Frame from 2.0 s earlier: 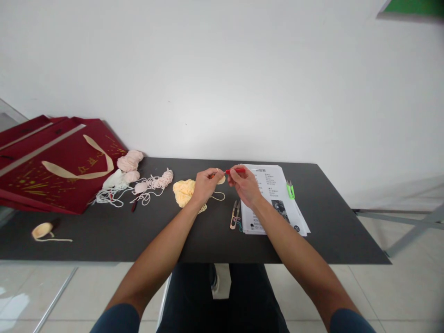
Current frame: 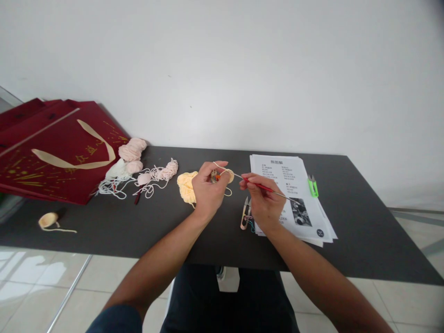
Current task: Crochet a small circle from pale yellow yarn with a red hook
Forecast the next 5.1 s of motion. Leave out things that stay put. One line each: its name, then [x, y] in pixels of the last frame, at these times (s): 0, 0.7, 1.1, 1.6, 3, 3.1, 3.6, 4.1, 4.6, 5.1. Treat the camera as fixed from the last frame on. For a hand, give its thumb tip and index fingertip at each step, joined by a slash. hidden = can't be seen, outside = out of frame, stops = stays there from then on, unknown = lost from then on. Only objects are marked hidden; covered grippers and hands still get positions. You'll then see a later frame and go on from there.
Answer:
red crochet hook: [258, 185] [252, 190] [263, 174] [265, 176] [255, 185] [253, 178] [262, 177] [263, 179] [263, 179] [255, 173]
small pale yellow crocheted circle: [228, 177] [230, 172] [232, 177] [229, 181] [230, 175] [229, 175] [222, 178] [220, 182] [220, 184] [231, 179]
left hand: [228, 171]/[227, 165] [231, 169]/[228, 157] [235, 174]/[231, 158] [232, 177]/[233, 162] [232, 170]/[228, 157] [232, 171]/[229, 157] [230, 175]/[231, 162] [226, 181]/[233, 172] [226, 184]/[234, 177] [239, 178]/[238, 171]
right hand: [249, 183]/[250, 181] [239, 187]/[238, 182] [252, 173]/[255, 174] [256, 175]/[261, 174] [241, 183]/[242, 176] [246, 177]/[245, 172] [251, 176]/[255, 175] [253, 178]/[256, 178] [256, 177]/[261, 177] [252, 172]/[252, 173]

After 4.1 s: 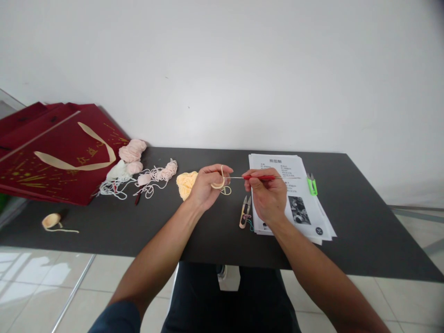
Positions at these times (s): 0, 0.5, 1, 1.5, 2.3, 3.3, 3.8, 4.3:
red crochet hook: [260, 178] [260, 177] [252, 171] [251, 173] [262, 176] [259, 181] [252, 188] [251, 184]
small pale yellow crocheted circle: [218, 181] [218, 183] [229, 177] [229, 178] [228, 179] [227, 177] [226, 173] [227, 172]
left hand: [224, 180]/[231, 171] [223, 182]/[232, 176] [237, 177]/[236, 170] [233, 175]/[235, 166] [231, 175]/[230, 166] [226, 171]/[225, 164] [227, 169]/[221, 159] [228, 169]/[226, 158]
right hand: [250, 177]/[254, 177] [253, 176]/[258, 176] [250, 170]/[249, 171] [247, 170]/[249, 171] [250, 175]/[256, 175] [247, 178]/[250, 178] [240, 184]/[240, 182] [239, 181]/[240, 176]

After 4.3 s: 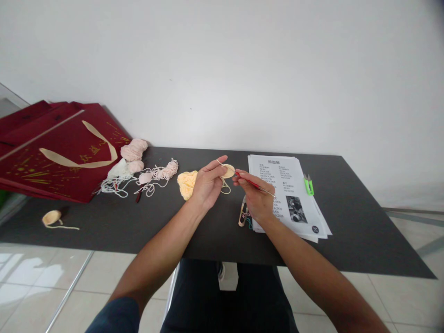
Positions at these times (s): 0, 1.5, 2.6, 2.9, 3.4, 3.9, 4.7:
red crochet hook: [250, 182] [255, 171] [249, 189] [250, 181] [260, 171] [257, 174] [249, 172]
small pale yellow crocheted circle: [228, 171] [231, 178] [227, 174] [226, 174] [225, 178] [216, 180] [229, 178]
left hand: [229, 168]/[226, 157] [235, 176]/[234, 167] [231, 169]/[225, 155] [231, 168]/[227, 156] [231, 174]/[229, 157] [221, 179]/[231, 167] [234, 174]/[228, 154]
right hand: [239, 179]/[240, 175] [251, 169]/[253, 170] [236, 186]/[236, 179] [241, 179]/[241, 173] [252, 171]/[258, 171] [251, 173]/[256, 173] [247, 171]/[247, 170]

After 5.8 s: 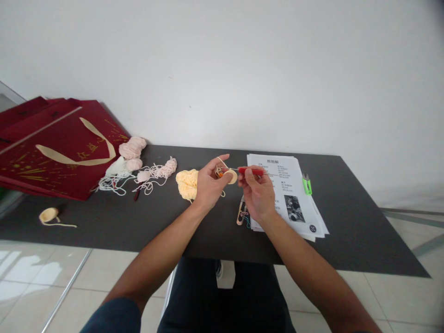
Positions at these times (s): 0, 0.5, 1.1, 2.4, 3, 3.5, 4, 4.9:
red crochet hook: [251, 171] [258, 172] [258, 176] [256, 180] [248, 192] [247, 189] [246, 191] [258, 177]
small pale yellow crocheted circle: [231, 177] [227, 176] [227, 175] [226, 172] [225, 170] [226, 168] [227, 170] [226, 177]
left hand: [234, 173]/[229, 155] [229, 172]/[224, 155] [227, 170]/[222, 157] [225, 167]/[219, 156] [224, 167]/[218, 158] [225, 165]/[217, 156] [227, 166]/[222, 154] [227, 171]/[225, 155]
right hand: [247, 169]/[248, 170] [251, 170]/[256, 172] [249, 174]/[254, 173] [247, 177]/[249, 175] [237, 189]/[233, 185] [236, 185]/[233, 180] [235, 186]/[233, 181] [248, 175]/[252, 174]

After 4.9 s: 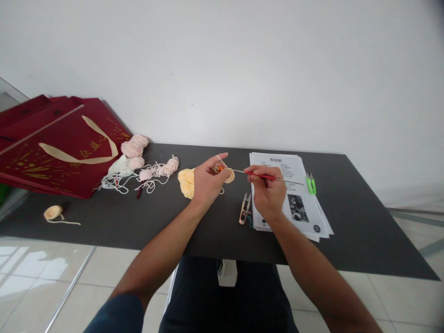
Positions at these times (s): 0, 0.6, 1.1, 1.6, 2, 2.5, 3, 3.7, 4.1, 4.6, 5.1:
red crochet hook: [262, 176] [262, 169] [256, 168] [255, 182] [252, 178] [262, 172] [263, 175] [254, 170] [250, 171] [259, 172] [262, 175]
left hand: [230, 170]/[227, 154] [231, 173]/[231, 156] [233, 170]/[229, 160] [235, 167]/[228, 151] [232, 166]/[228, 153] [235, 173]/[232, 155] [227, 176]/[232, 160] [234, 176]/[235, 169] [235, 171]/[231, 150] [232, 172]/[230, 154] [231, 171]/[228, 154]
right hand: [251, 174]/[256, 173] [254, 170]/[261, 168] [252, 168]/[255, 166] [246, 177]/[246, 172] [243, 177]/[245, 171] [252, 172]/[258, 170] [253, 175]/[259, 173] [252, 170]/[254, 170] [247, 170]/[249, 169] [251, 171]/[257, 171] [252, 174]/[259, 173]

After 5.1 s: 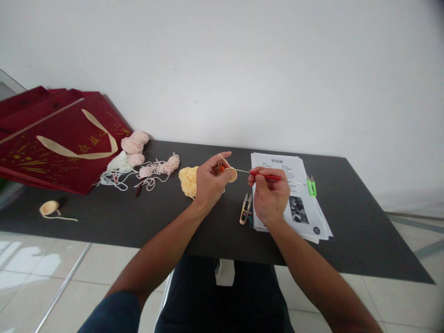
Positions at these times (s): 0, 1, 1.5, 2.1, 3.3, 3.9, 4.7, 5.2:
red crochet hook: [266, 176] [262, 170] [263, 171] [262, 180] [258, 170] [267, 175] stops

